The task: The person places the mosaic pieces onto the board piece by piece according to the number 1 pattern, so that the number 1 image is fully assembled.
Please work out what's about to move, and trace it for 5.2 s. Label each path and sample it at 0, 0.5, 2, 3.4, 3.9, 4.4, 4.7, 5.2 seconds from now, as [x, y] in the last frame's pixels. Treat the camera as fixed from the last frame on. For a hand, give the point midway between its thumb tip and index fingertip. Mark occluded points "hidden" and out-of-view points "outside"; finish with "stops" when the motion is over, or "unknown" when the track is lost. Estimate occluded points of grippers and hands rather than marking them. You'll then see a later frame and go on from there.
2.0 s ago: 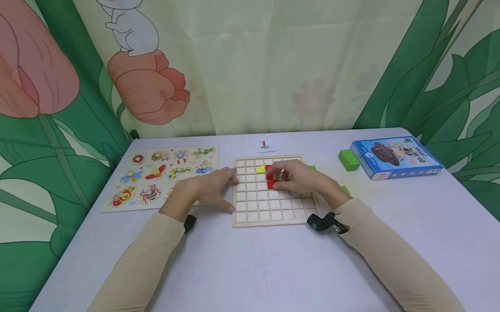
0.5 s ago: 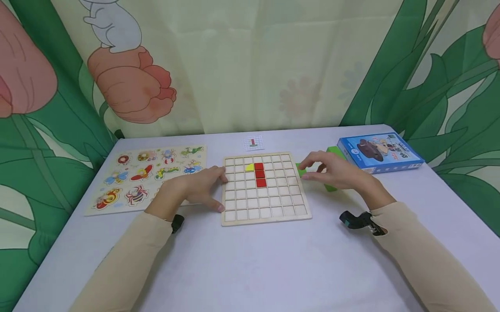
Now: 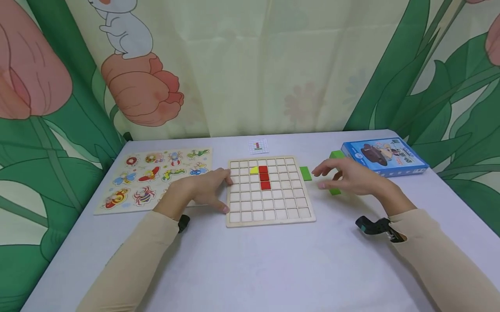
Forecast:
green square mosaic tile: [334, 192] hidden [321, 178] [270, 175] [259, 183] [256, 190] [255, 193] [256, 195]
right hand: [319, 181] [328, 185] [324, 180] [272, 176] [260, 184] [256, 193] stops

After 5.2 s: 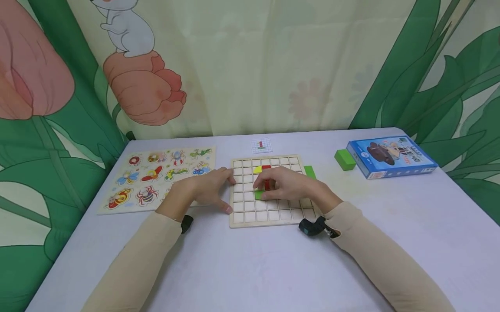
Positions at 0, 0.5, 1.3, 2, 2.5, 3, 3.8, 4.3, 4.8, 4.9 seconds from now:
right hand: [260, 194] [271, 188] [292, 175] [305, 174] [313, 173] [314, 177] [318, 182] [317, 180] [314, 173] [312, 173]

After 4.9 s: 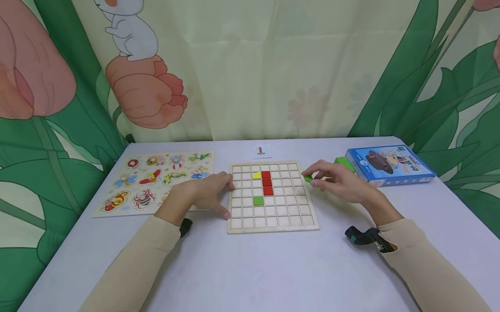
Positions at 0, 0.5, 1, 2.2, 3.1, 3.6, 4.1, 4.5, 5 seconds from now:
green square mosaic tile: [309, 179] [298, 179] [287, 180] [270, 198] stops
right hand: [311, 179] [301, 181] [289, 182] [270, 199] [272, 200] [278, 191] [283, 182] [292, 180] [304, 177]

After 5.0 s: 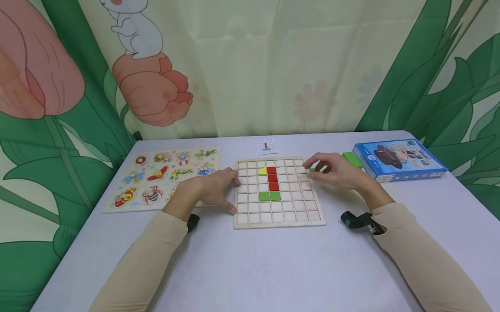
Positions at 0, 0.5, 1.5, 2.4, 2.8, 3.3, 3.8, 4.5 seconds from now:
green square mosaic tile: [312, 171] [312, 171] [316, 177] [307, 176] [302, 178] [291, 184] [286, 187] [285, 194]
right hand: [310, 172] [312, 172] [317, 177] [309, 177] [305, 180] [293, 185] [288, 189] [287, 194]

